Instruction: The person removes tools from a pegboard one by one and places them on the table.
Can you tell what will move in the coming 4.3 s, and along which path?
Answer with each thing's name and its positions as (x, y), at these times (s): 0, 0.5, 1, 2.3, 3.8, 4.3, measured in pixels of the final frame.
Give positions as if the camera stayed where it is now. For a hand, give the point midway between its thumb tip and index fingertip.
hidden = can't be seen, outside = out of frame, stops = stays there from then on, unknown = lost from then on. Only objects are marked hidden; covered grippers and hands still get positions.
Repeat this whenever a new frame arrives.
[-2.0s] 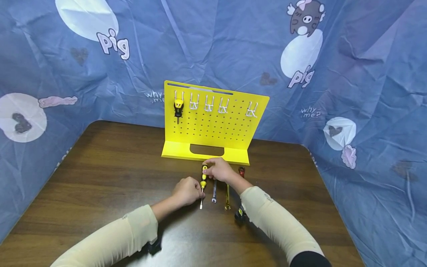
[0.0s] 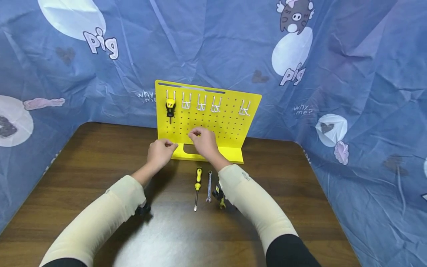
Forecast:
stubby yellow and black screwdriver: (170, 109) (170, 109) (170, 109) (168, 114) (182, 166) (185, 174)
left hand: (176, 145) (171, 124) (173, 120) (170, 127) (181, 177) (184, 183)
right hand: (188, 135) (178, 115) (171, 106) (167, 109) (182, 159) (185, 167)

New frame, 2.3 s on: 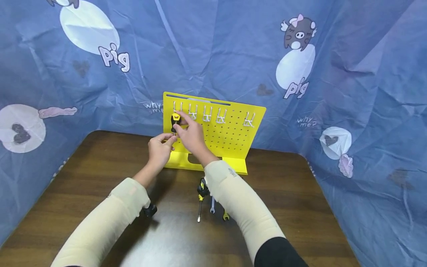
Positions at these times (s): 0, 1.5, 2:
stubby yellow and black screwdriver: (175, 123) (187, 175) (189, 183)
left hand: (176, 136) (186, 185) (188, 192)
right hand: (174, 119) (187, 167) (189, 176)

